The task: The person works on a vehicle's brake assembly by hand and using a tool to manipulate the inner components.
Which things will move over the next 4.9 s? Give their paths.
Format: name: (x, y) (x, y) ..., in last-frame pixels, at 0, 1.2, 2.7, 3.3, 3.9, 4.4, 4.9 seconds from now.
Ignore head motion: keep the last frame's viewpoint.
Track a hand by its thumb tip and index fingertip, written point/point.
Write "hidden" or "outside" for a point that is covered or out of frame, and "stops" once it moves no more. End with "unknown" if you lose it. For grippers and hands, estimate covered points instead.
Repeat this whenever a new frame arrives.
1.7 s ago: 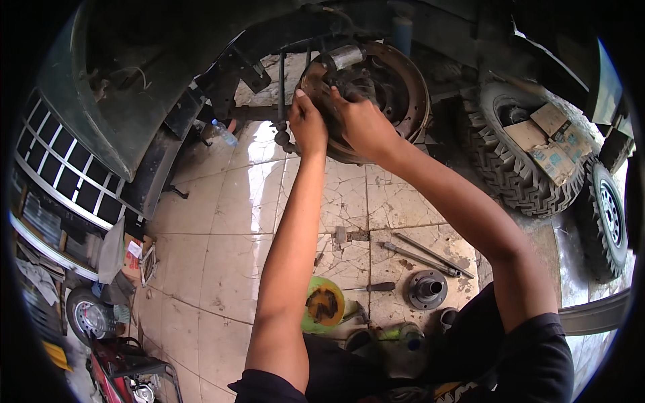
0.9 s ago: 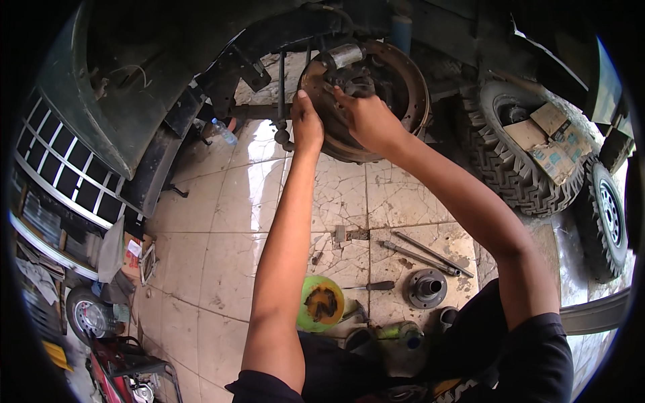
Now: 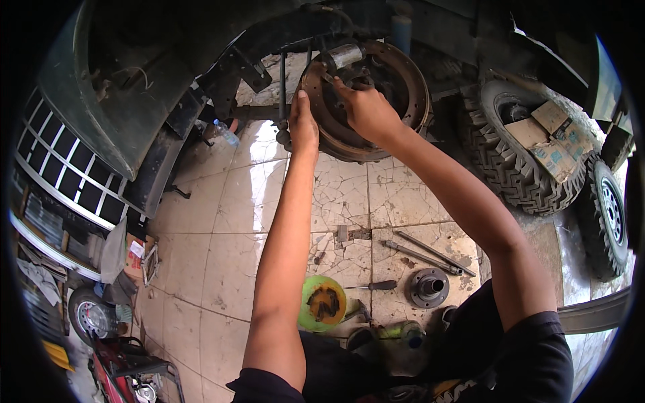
small thin metal hand tool: (331, 79) (330, 79) (326, 97) (329, 88) (329, 83) (331, 83) (329, 94)
right hand: (353, 105)/(337, 81) (347, 101)/(336, 81) (344, 118)/(331, 96) (343, 112)/(330, 92) (349, 109)/(335, 88) (344, 109)/(333, 87) (347, 119)/(332, 94)

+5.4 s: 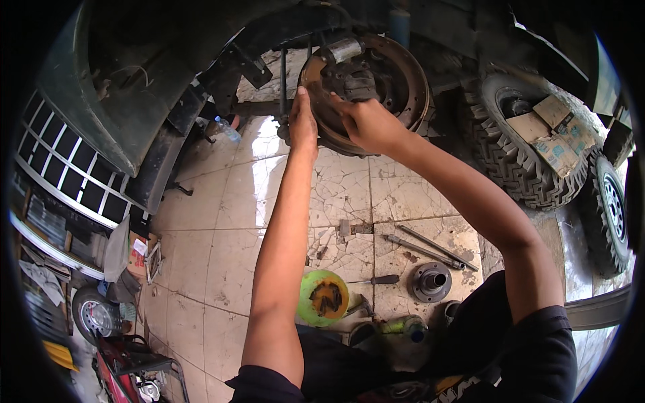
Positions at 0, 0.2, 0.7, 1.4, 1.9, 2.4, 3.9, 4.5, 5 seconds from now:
small thin metal hand tool: (329, 95) (333, 73) (332, 75) (326, 85) (326, 86) (332, 71) (378, 78) (383, 77) (343, 85)
left hand: (299, 88)/(307, 86) (302, 87)/(309, 84) (302, 86)/(308, 83) (301, 87)/(309, 83) (300, 88)/(308, 83) (301, 87)/(309, 84) (308, 84)/(310, 84) (315, 71)/(318, 75) (305, 78)/(306, 78)
right hand: (348, 113)/(332, 93) (349, 103)/(336, 79) (350, 98)/(335, 78) (342, 106)/(329, 84) (343, 107)/(331, 85) (347, 96)/(336, 76) (385, 86)/(382, 83) (394, 82)/(386, 76) (360, 88)/(343, 82)

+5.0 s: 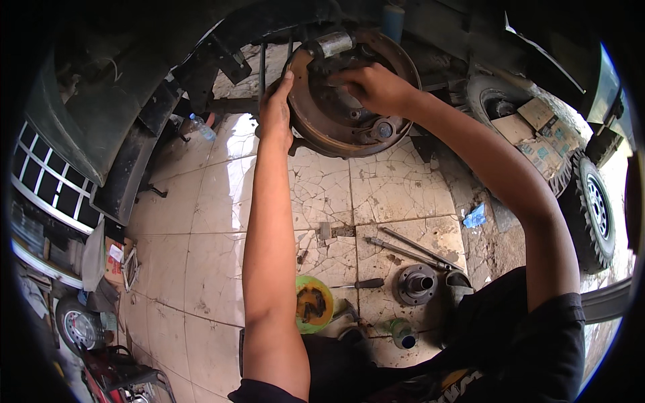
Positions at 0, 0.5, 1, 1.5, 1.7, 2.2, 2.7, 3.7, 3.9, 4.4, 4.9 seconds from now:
small thin metal hand tool: (329, 83) (330, 99) (316, 72) (306, 63) (303, 97) (303, 83) (309, 59) (308, 90) (310, 89) (315, 101) (305, 74)
left hand: (288, 74)/(288, 74) (272, 83)/(281, 81) (270, 102)/(280, 100) (274, 100)/(281, 107) (265, 99)/(280, 114) (278, 104)/(287, 112) stops
right hand: (347, 87)/(329, 80) (360, 109)/(334, 102) (347, 84)/(325, 70) (333, 85)/(308, 70) (334, 111)/(306, 96) (332, 100)/(307, 84) (334, 88)/(312, 64) (327, 110)/(313, 97) (327, 108)/(313, 95) (333, 113)/(314, 101) (322, 95)/(306, 76)

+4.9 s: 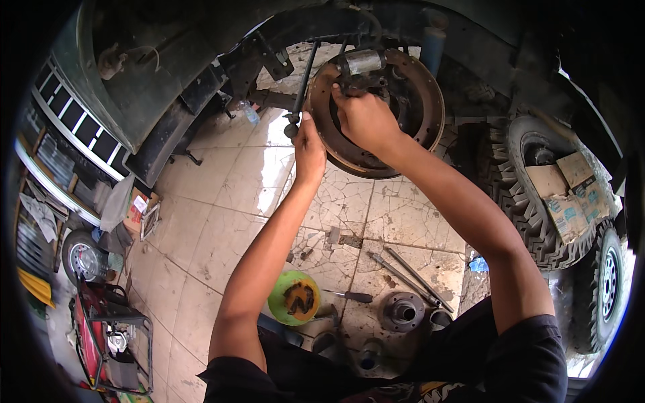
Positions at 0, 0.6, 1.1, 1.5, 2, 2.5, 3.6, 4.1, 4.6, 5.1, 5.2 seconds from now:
small thin metal hand tool: (335, 87) (341, 73) (342, 80) (334, 89) (336, 94) (342, 75) (347, 91) (349, 88) (346, 95) (362, 120) (362, 122)
right hand: (347, 110)/(335, 88) (353, 103)/(340, 81) (355, 105)/(341, 86) (349, 111)/(336, 90) (353, 112)/(337, 91) (353, 105)/(340, 84) (356, 108)/(349, 85) (355, 100)/(352, 86) (360, 104)/(351, 83) (389, 133)/(373, 120) (391, 137)/(372, 125)

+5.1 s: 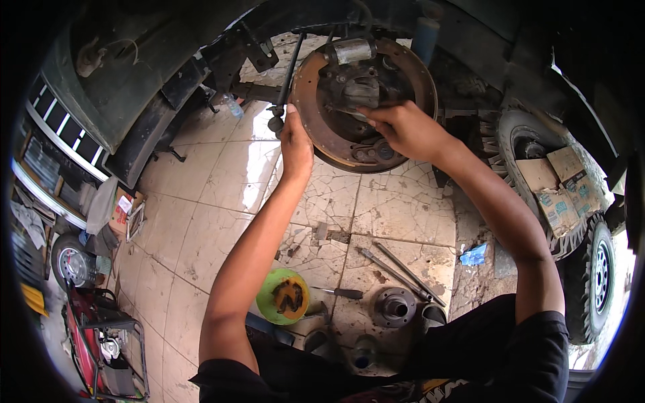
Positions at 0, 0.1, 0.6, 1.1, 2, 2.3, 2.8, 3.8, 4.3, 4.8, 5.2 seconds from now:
small thin metal hand tool: (350, 112) (349, 114) (330, 100) (328, 103) (344, 113) (339, 95) (355, 127) (370, 133) (369, 134) (346, 105) (359, 124)
left hand: (288, 106)/(304, 103) (288, 107)/(302, 104) (285, 107)/(305, 103) (287, 109)/(302, 105) (298, 105)/(300, 98) (304, 103)/(301, 95) (300, 106)/(301, 97) (299, 105)/(297, 97) (295, 105)/(295, 98) (301, 105)/(297, 97) (301, 106)/(296, 98)
right hand: (378, 126)/(361, 112) (380, 130)/(360, 118) (358, 121)/(339, 103) (356, 122)/(335, 107) (373, 128)/(349, 107) (371, 117)/(350, 95) (393, 138)/(368, 124) (399, 134)/(382, 130) (401, 131)/(387, 128) (377, 119)/(353, 108) (391, 133)/(364, 121)

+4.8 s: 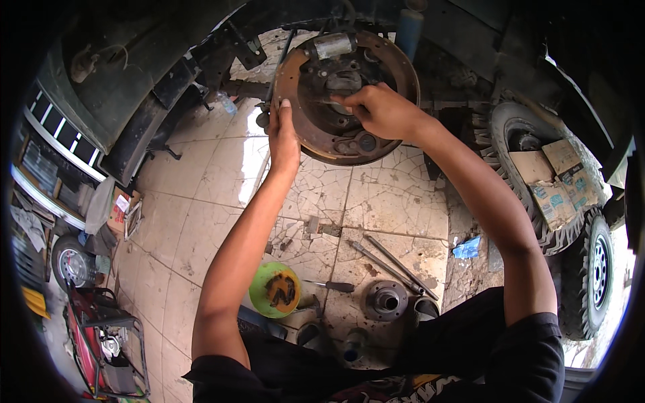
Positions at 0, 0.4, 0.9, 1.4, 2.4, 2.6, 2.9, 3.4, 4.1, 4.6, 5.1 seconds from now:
small thin metal hand tool: (329, 99) (342, 118) (334, 118) (368, 120) (339, 110) (323, 130) (337, 136) (310, 120) (301, 96) (301, 110) (299, 115)
left hand: (284, 101)/(282, 93) (284, 101)/(281, 94) (281, 102)/(280, 95) (285, 100)/(282, 93) (278, 100)/(280, 94) (273, 102)/(281, 96) (273, 102)/(281, 96) (262, 107)/(281, 95) (269, 102)/(291, 95) stops
right hand: (360, 112)/(336, 101) (373, 125)/(347, 115) (372, 120)/(350, 119) (392, 116)/(379, 113) (363, 111)/(351, 108) (353, 129)/(338, 129) (366, 137)/(342, 130) (349, 129)/(320, 119) (325, 124)/(307, 97) (317, 140)/(312, 123) (318, 142)/(305, 116)

